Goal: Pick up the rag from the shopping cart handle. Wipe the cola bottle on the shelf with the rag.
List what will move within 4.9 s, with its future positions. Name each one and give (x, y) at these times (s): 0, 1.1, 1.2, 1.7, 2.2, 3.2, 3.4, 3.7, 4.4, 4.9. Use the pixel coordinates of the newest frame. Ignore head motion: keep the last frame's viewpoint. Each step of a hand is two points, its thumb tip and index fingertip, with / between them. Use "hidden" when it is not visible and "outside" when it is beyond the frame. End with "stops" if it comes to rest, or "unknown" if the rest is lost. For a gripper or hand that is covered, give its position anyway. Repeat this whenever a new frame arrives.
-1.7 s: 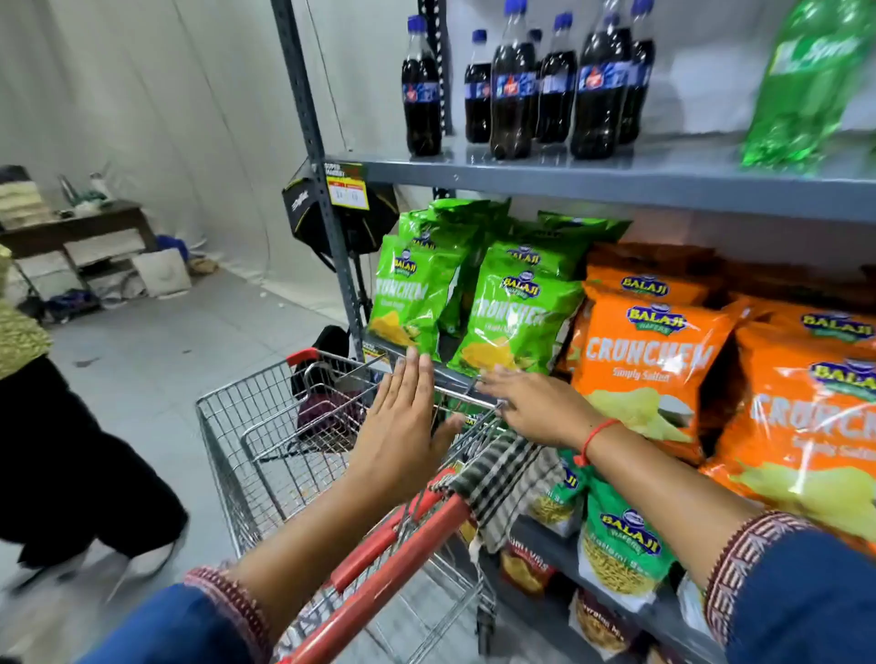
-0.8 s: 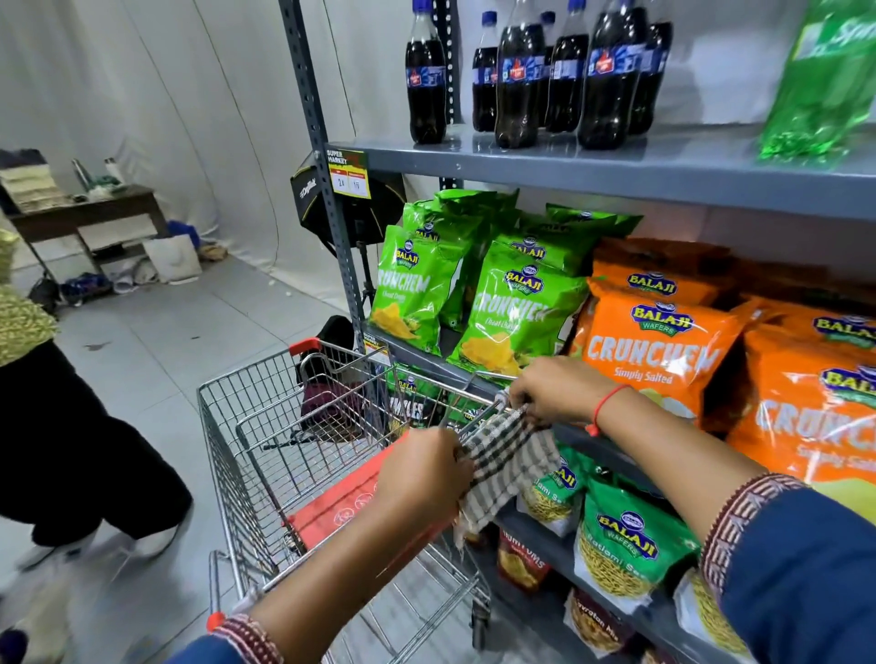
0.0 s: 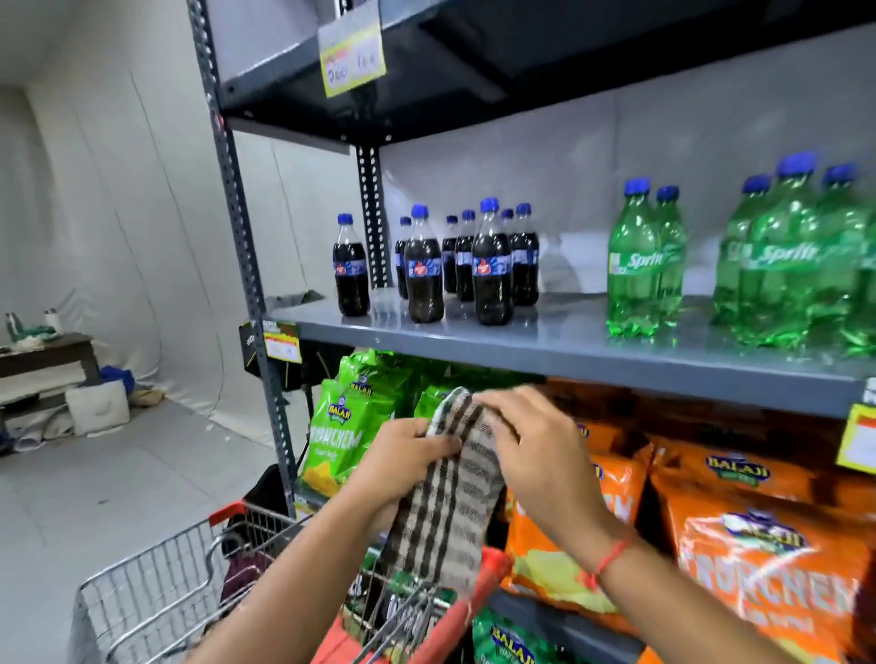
checkered cloth rag: (449, 493) (397, 271) (395, 279) (417, 287) (399, 294) (395, 286) (393, 288) (396, 281) (408, 281) (442, 298)
left hand: (462, 442)/(464, 447) (426, 200)/(436, 208) (427, 201)/(438, 209) (426, 201)/(439, 209) (426, 201)/(439, 210) (424, 202)/(438, 210) (424, 202)/(438, 210) (427, 201)/(436, 211) (425, 202)/(438, 209) (420, 195)/(426, 201)
right hand: (477, 413)/(467, 387) (382, 268)/(402, 216) (385, 265)/(409, 220) (409, 279)/(402, 224) (408, 270)/(405, 221) (420, 282)/(415, 223) (418, 283)/(415, 222) (422, 264)/(422, 211) (414, 292)/(428, 234) (468, 306)/(461, 231)

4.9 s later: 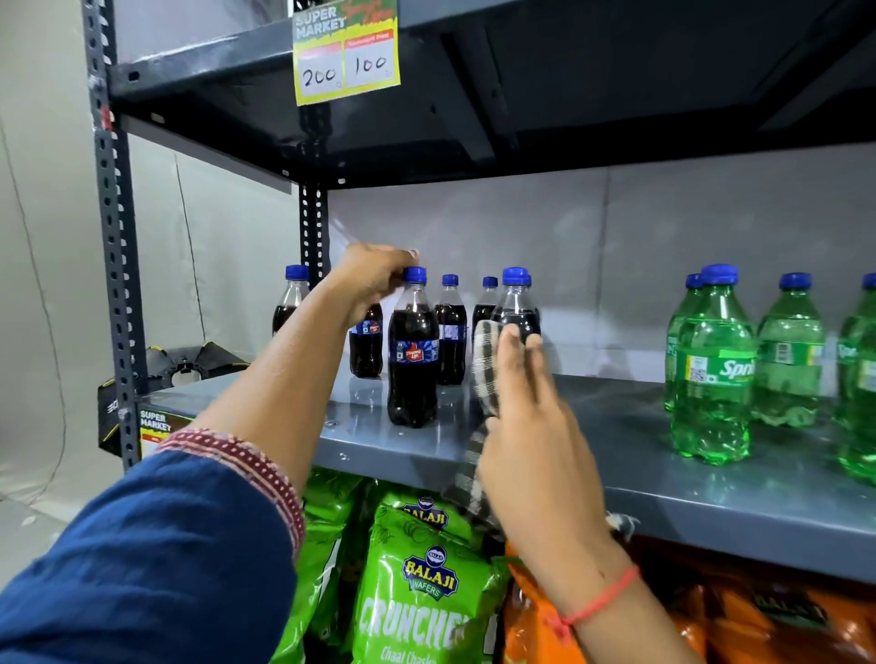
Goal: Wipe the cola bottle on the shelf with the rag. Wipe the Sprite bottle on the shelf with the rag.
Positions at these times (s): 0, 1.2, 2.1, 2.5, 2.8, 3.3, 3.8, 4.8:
checkered cloth rag: (482, 418) (504, 390) (498, 384) (498, 382) (497, 391) (499, 398) (562, 443) (699, 394)
left hand: (414, 253)/(419, 262) (530, 265)/(536, 273) (528, 267)/(533, 273) (526, 268)/(529, 273) (525, 268)/(531, 274) (526, 267)/(530, 273) (526, 246)/(531, 253) (736, 263)/(743, 272)
right hand: (505, 422)/(511, 316) (490, 381)/(489, 318) (511, 371)/(477, 316) (524, 375)/(483, 315) (528, 383)/(491, 316) (500, 396)/(562, 322) (590, 416)/(595, 335) (707, 388)/(737, 307)

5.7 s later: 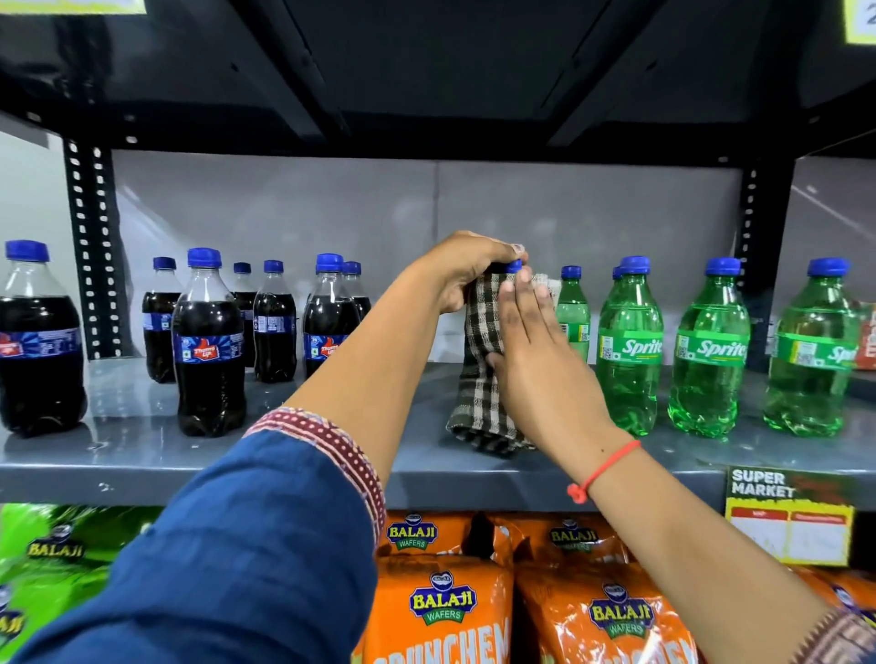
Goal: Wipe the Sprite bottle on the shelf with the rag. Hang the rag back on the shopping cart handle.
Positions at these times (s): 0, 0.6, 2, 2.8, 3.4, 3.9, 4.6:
checkered cloth rag: (487, 367) (498, 380) (399, 552) outside outside outside outside
left hand: (520, 255)/(528, 263) (521, 254)/(528, 262) (264, 469)/(256, 452) (90, 573)/(126, 524) outside outside outside
right hand: (501, 357)/(512, 284) (532, 371)/(513, 294) (324, 475)/(355, 439) (147, 598)/(90, 545) outside outside outside

